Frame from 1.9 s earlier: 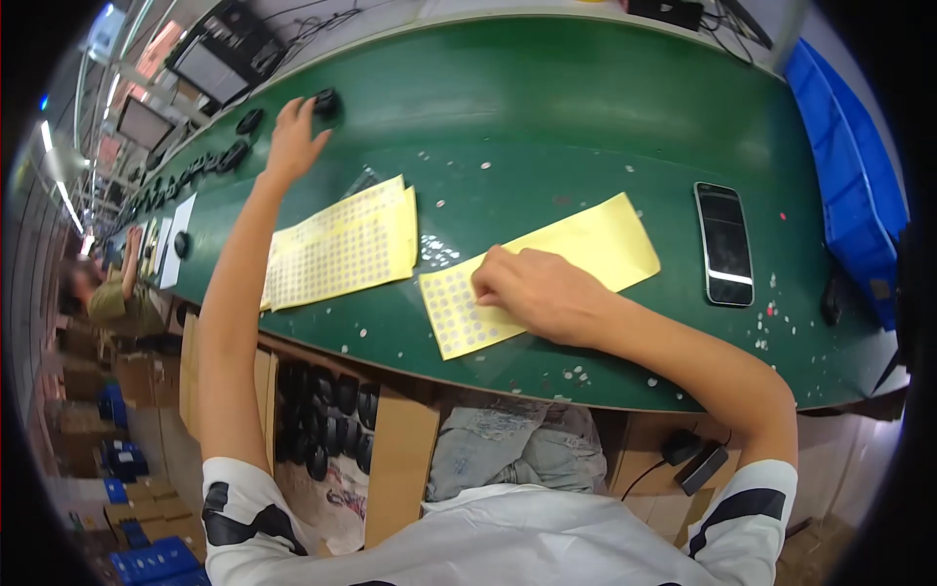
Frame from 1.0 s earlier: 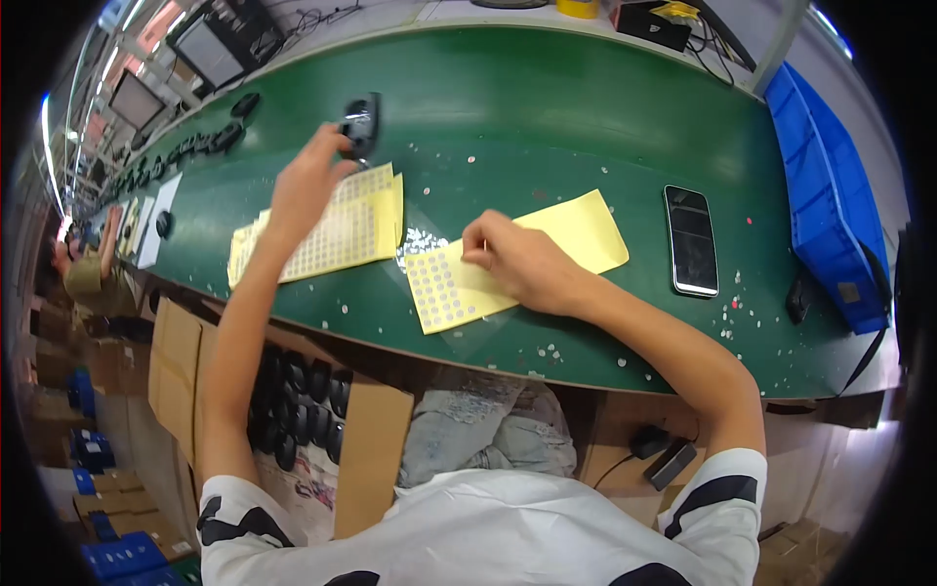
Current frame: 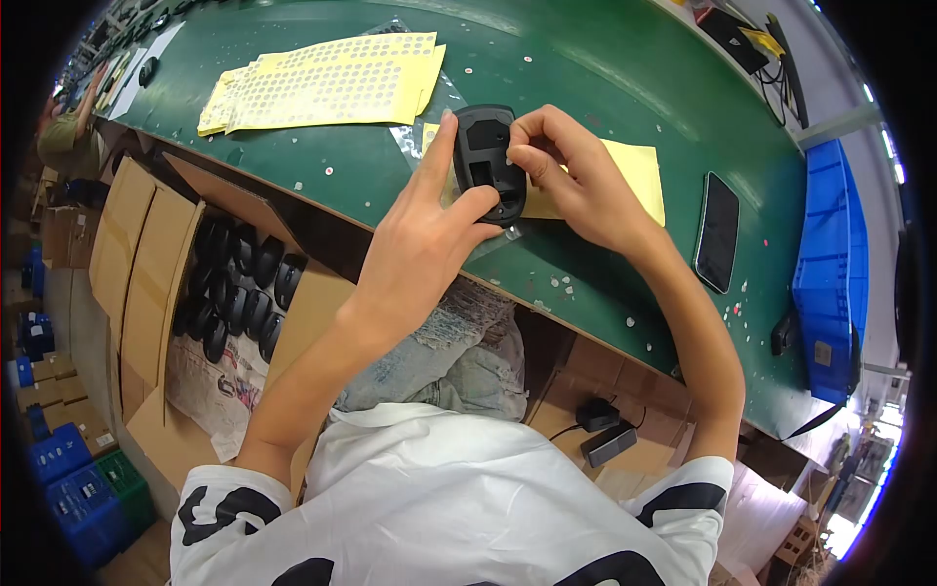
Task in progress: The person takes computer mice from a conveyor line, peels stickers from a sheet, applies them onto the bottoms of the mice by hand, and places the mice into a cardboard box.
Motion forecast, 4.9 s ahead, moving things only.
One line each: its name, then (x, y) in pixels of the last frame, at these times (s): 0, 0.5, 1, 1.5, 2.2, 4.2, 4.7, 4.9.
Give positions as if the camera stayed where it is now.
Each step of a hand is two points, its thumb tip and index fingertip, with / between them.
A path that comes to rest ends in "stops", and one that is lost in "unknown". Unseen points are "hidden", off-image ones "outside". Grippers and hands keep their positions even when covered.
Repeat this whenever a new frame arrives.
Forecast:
black computer mouse: (488, 163) (487, 163) (482, 168) (209, 348) hidden (230, 358) stops
small round sticker: (509, 155) (508, 174) (496, 180) hidden hidden hidden hidden hidden
left hand: (482, 234)/(480, 212) (478, 229)/(474, 212) (471, 243)/(461, 222) (193, 369)/(207, 354) (206, 359)/(208, 356) unknown
right hand: (517, 156)/(519, 154) (519, 167)/(521, 166) (528, 144)/(529, 137) (518, 159)/(515, 149) (515, 171)/(511, 157) (499, 188)/(493, 174) unknown

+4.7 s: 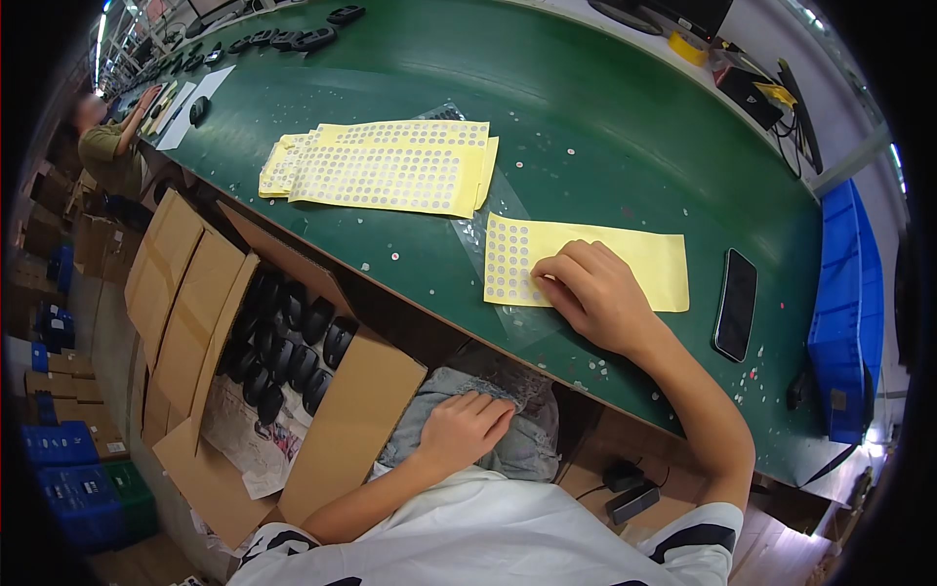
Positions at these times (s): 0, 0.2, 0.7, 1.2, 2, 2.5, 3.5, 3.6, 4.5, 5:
black power adapter with round label: (622, 475) (622, 475) (622, 475) (622, 475) (622, 475) (636, 474) (593, 444) (596, 447) (574, 487) (553, 501)
left hand: (504, 408)/(505, 406) (504, 408)/(505, 407) (510, 413)/(512, 410) (583, 585)/outside (624, 476)/(637, 444) (631, 476)/(632, 454) (586, 427)/(597, 436) (591, 436)/(596, 435) (571, 498)/(581, 470) (551, 510)/(555, 496)

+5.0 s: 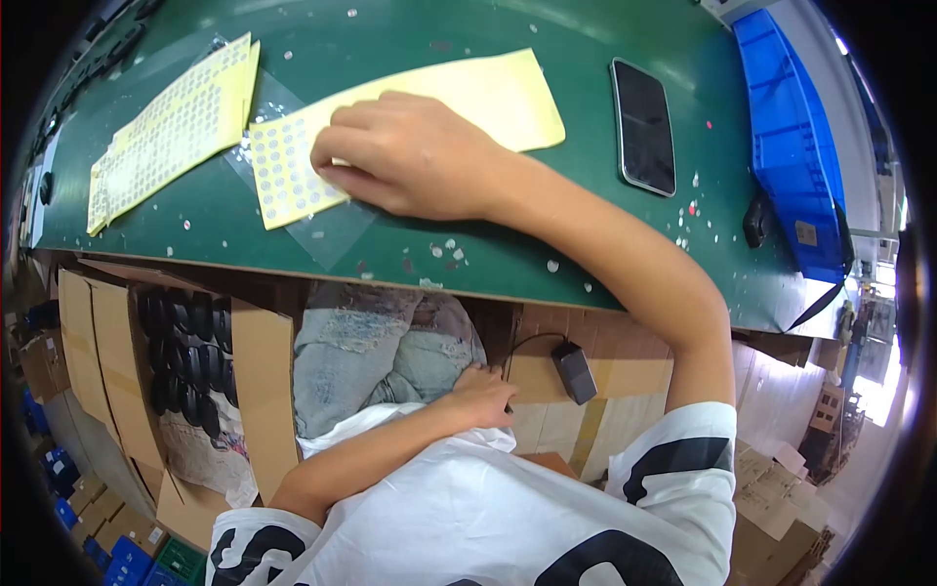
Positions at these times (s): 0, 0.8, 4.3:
black power adapter with round label: (505, 406) (545, 382) (549, 364)
left hand: (505, 417)/(506, 399) (545, 398)/(565, 353) (543, 382)/(565, 349)

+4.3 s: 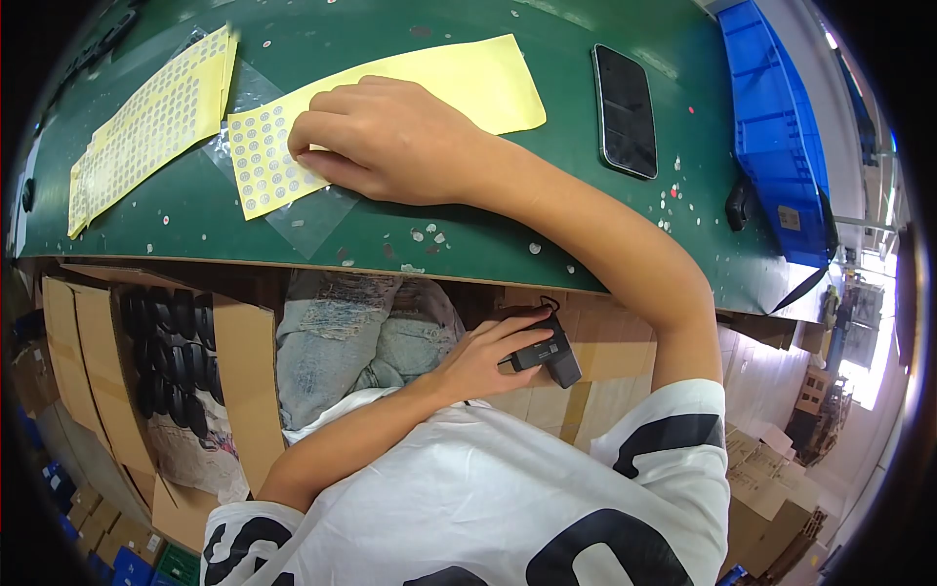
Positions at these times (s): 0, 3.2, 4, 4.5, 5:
black power adapter with round label: (533, 347) (527, 299) (525, 296) (528, 300) (535, 289)
left hand: (527, 366)/(548, 332) (543, 310)/(520, 280) (541, 306)/(521, 277) (546, 310)/(530, 281) (547, 308)/(528, 287)

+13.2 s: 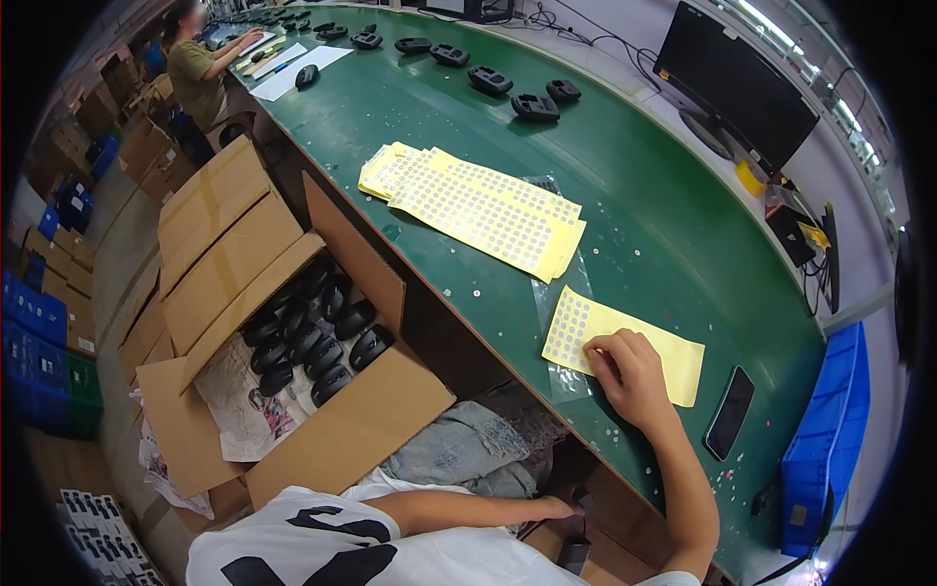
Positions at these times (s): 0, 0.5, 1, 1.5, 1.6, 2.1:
black power adapter with round label: (578, 500) (580, 502) (580, 502) (578, 519) (578, 523) (584, 513)
left hand: (581, 514)/(582, 489) (576, 512)/(576, 497) (586, 510)/(579, 502) (585, 534)/(591, 512) (582, 536)/(590, 513) (555, 564)/(559, 555)

